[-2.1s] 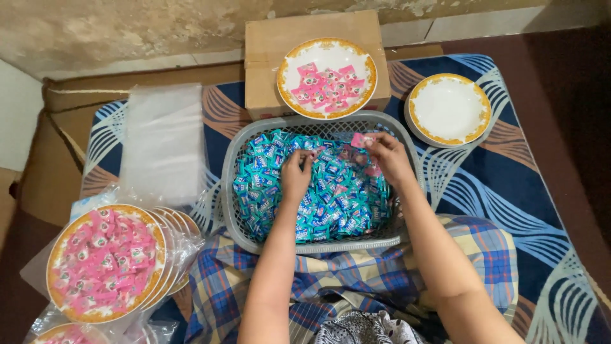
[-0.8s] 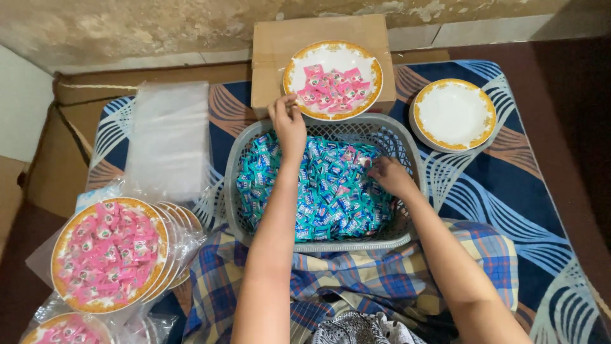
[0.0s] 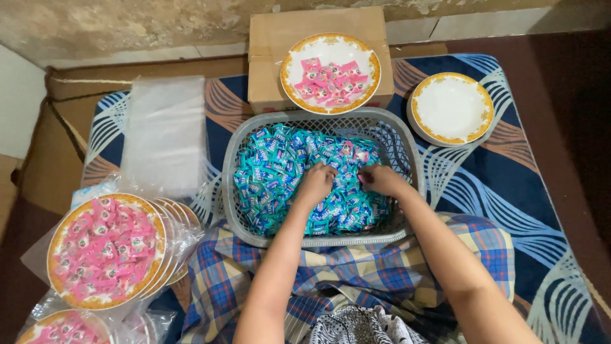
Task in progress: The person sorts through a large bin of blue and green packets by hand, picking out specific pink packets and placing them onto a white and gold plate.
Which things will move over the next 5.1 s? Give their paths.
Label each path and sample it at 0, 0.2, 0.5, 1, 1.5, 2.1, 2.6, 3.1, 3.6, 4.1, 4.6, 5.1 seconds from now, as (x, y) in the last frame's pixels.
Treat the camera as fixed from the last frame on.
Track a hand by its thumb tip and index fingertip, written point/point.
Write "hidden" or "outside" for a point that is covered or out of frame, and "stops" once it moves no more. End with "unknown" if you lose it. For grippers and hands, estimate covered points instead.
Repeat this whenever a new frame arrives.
pink candy packet: hidden (330, 170) (322, 167) (306, 150) (316, 98) hidden hidden hidden hidden hidden hidden hidden
pink candy packet: (363, 156) (365, 160) (367, 151) (366, 94) hidden hidden hidden hidden hidden hidden hidden hidden
pink candy packet: hidden hidden hidden hidden hidden (366, 166) (379, 142) (374, 146) (379, 91) (368, 83) (352, 70) hidden
pink candy packet: (347, 149) (347, 149) (347, 149) (347, 149) (347, 149) (347, 149) (342, 147) (338, 144) (333, 142) (303, 87) (303, 88) hidden
left hand: (331, 176)/(336, 177) (323, 169)/(327, 166) (316, 164)/(319, 162) (306, 155)/(309, 150) (322, 105)/(320, 90) (345, 169)/(355, 162) (356, 167)/(360, 158) (347, 160)/(346, 162) (332, 146)/(327, 146) (306, 95)/(299, 92) (306, 101)/(300, 94) (288, 91)/(282, 87)
right hand: (364, 187)/(361, 176) (362, 180)/(360, 176) (370, 153)/(368, 148) (368, 111)/(366, 92) (371, 152)/(370, 141) (369, 172)/(370, 167) (382, 148)/(383, 148) (377, 151)/(378, 146) (380, 104)/(385, 97) (368, 89)/(365, 81) (348, 77)/(351, 67) (361, 90)/(360, 82)

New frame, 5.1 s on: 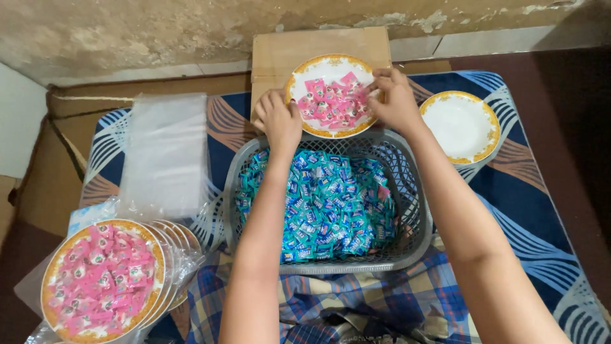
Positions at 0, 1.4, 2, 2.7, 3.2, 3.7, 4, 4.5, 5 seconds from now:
pink candy packet: (384, 193) (390, 103) hidden hidden hidden hidden hidden hidden hidden
left hand: (292, 102)/(286, 97) (326, 197)/(332, 194) (372, 223)/(373, 196) (293, 195)/(294, 182) (317, 196)/(325, 192) (347, 191)/(357, 183) (339, 189)/(343, 186) (334, 184)/(337, 184) (314, 179)/(311, 182)
right hand: (370, 102)/(369, 94) (388, 105)/(391, 94) (364, 192)/(375, 184) (361, 183)/(341, 182) (367, 205)/(371, 184) (360, 205)/(362, 196) (374, 186)/(380, 182) (376, 192)/(380, 187) (374, 200)/(374, 195)

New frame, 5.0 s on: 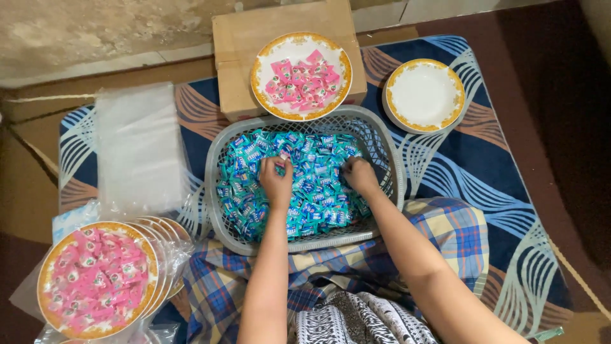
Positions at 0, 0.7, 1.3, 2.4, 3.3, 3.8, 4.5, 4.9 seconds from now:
pink candy packet: hidden (339, 168) (357, 133) hidden hidden hidden hidden hidden
pink candy packet: (284, 158) (267, 147) (281, 98) hidden hidden hidden hidden hidden
pink candy packet: hidden hidden hidden (333, 169) (347, 151) (340, 101) hidden hidden
left hand: (288, 161)/(285, 165) (266, 148)/(268, 138) (287, 112)/(288, 102) (270, 139)/(266, 136) (288, 177)/(288, 171) (289, 178)/(288, 171) (326, 172)/(321, 147) (331, 198)/(322, 178)
right hand: (347, 175)/(347, 170) (343, 176)/(342, 166) (354, 135)/(355, 131) (349, 169)/(344, 155) (353, 152)/(350, 147) (338, 110)/(336, 102) (331, 160)/(333, 146) (329, 192)/(334, 186)

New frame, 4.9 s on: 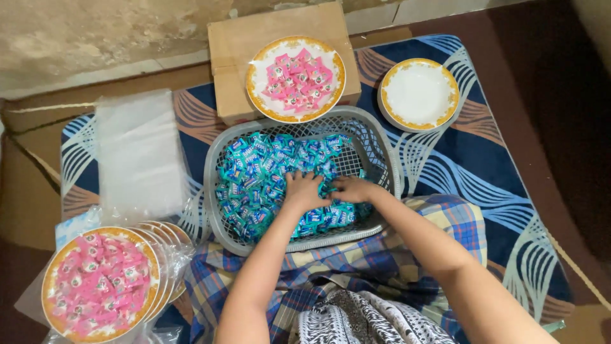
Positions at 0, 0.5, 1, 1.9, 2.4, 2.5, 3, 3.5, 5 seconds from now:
left hand: (330, 200)/(320, 180) (300, 190)/(302, 177) (331, 223)/(340, 196) (292, 175)/(302, 163) (341, 216)/(349, 201) (340, 221)/(352, 202) (319, 197)/(326, 185) (311, 185)/(311, 171) (309, 191)/(317, 174)
right hand: (328, 193)/(333, 188) (344, 192)/(345, 168) (352, 183)/(343, 164) (350, 177)/(344, 155) (343, 164)/(340, 151) (345, 164)/(343, 153) (348, 152)/(346, 142) (356, 177)/(354, 163) (352, 206)/(344, 205)

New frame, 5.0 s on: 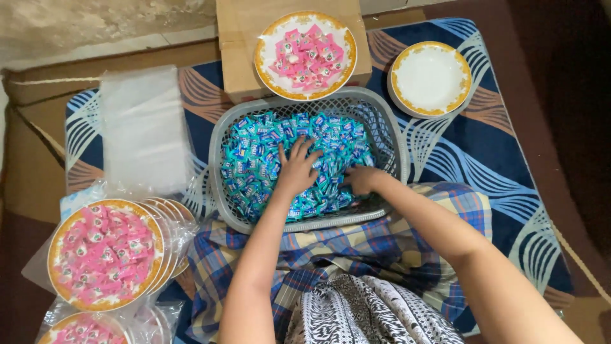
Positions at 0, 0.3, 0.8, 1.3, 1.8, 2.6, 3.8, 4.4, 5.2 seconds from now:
pink candy packet: hidden hidden hidden (349, 188) (350, 132) (348, 113) (346, 80) (319, 64) hidden
pink candy packet: hidden hidden hidden hidden (358, 197) (353, 187) (277, 62) (292, 55) hidden
left hand: (313, 171)/(321, 154) (331, 206)/(341, 198) (312, 158)/(323, 152) (300, 152)/(311, 146) (332, 191)/(346, 191) (355, 188)/(352, 183) (280, 66)/(279, 63) (290, 64)/(293, 55) (322, 181)/(329, 177)
right hand: (355, 187)/(348, 187) (353, 155)/(332, 146) (348, 206)/(345, 207) (346, 192)/(343, 192) (354, 123)/(347, 118) (355, 114)/(349, 96) (348, 84)/(341, 80) (322, 74)/(318, 71) (354, 191)/(356, 191)

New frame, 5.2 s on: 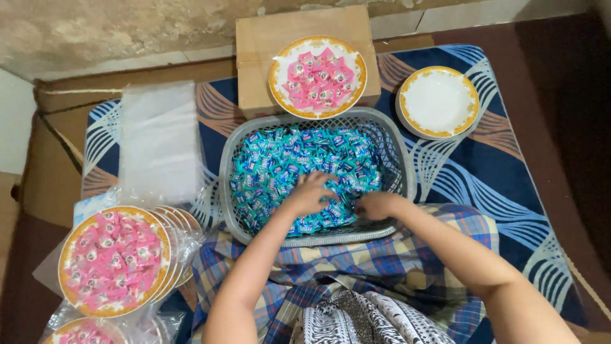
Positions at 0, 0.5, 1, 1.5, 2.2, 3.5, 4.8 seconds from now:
left hand: (328, 204)/(335, 200) (317, 196)/(321, 181) (313, 174)/(316, 166) (319, 193)/(320, 177) (291, 165)/(291, 151) (316, 166)/(322, 149) (302, 174)/(301, 160)
right hand: (359, 215)/(362, 215) (363, 180)/(345, 172) (362, 159)/(353, 159) (356, 179)/(346, 171) (333, 170)/(328, 151) (344, 157)/(344, 142) (341, 189)/(355, 150)

